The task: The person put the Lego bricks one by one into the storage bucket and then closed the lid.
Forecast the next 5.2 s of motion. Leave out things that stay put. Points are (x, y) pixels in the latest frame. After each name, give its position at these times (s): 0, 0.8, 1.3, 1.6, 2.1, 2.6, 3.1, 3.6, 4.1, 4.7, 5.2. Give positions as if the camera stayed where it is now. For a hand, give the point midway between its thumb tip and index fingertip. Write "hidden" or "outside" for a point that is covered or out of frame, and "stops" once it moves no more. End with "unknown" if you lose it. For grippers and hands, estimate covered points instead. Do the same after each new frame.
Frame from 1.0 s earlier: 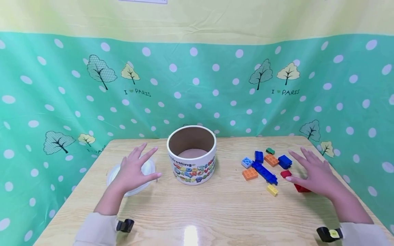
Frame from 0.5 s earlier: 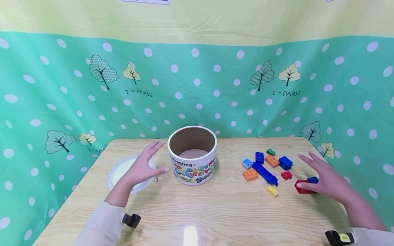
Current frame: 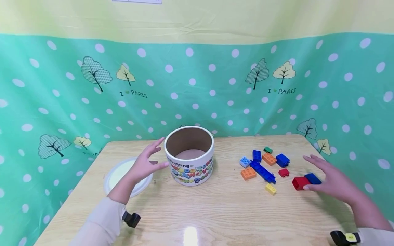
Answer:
dark blue square Lego brick: (312, 180) (312, 180) (312, 180) (312, 180) (314, 181) (318, 174) (304, 165) (286, 154) (267, 148) (243, 140) (225, 137)
right hand: (303, 173) (312, 181) (311, 183) (310, 183) (311, 183) (317, 176) (305, 165) (287, 154) (267, 148) (242, 141) (224, 137)

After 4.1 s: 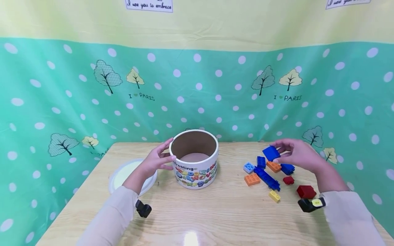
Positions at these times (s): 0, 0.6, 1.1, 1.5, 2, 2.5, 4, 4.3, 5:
dark blue square Lego brick: (272, 153) (247, 145) (230, 141) (218, 132) (207, 128) (202, 126) hidden hidden hidden
right hand: (272, 154) (247, 145) (228, 141) (217, 133) (206, 128) (201, 126) (206, 130) (208, 132) (219, 141)

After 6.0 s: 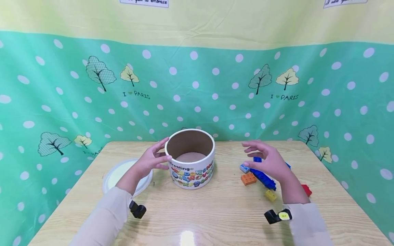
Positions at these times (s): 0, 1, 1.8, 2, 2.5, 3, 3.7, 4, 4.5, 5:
yellow Lego brick: (271, 196) (271, 196) (271, 196) (271, 196) (270, 195) (268, 196) (262, 186) (260, 180) (251, 173) (239, 161)
right hand: (242, 154) (264, 170) (271, 190) (270, 194) (268, 196) (265, 199) (261, 187) (260, 181) (250, 174) (237, 163)

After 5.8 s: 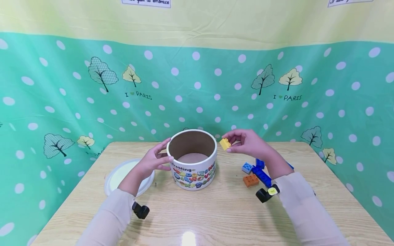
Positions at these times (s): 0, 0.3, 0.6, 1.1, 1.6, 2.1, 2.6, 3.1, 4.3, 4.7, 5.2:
yellow Lego brick: (225, 144) (219, 139) (213, 136) (202, 133) (194, 129) (190, 162) hidden hidden hidden hidden hidden
right hand: (222, 145) (217, 141) (211, 137) (199, 134) (192, 130) (193, 129) (200, 132) (213, 141) (250, 162) (256, 166) (256, 175)

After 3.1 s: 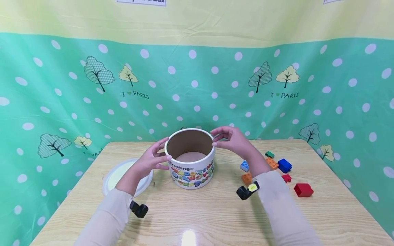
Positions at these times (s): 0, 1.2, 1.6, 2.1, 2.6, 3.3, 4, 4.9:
orange Lego brick: (247, 178) (247, 178) (247, 178) (247, 178) (247, 178) (247, 178) (245, 173) (235, 156)
right hand: (210, 139) (248, 160) (254, 164) (254, 172) (252, 176) (249, 179) (248, 174) (237, 158)

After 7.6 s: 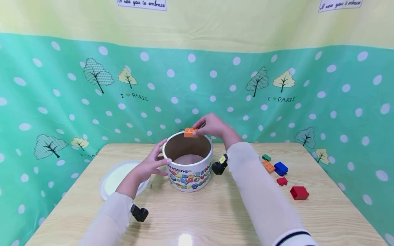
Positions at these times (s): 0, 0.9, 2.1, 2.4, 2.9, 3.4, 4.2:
orange Lego brick: (191, 133) (198, 159) stops
right hand: (192, 132) (196, 133) (218, 149) (231, 155) (248, 160) (265, 165) (289, 171)

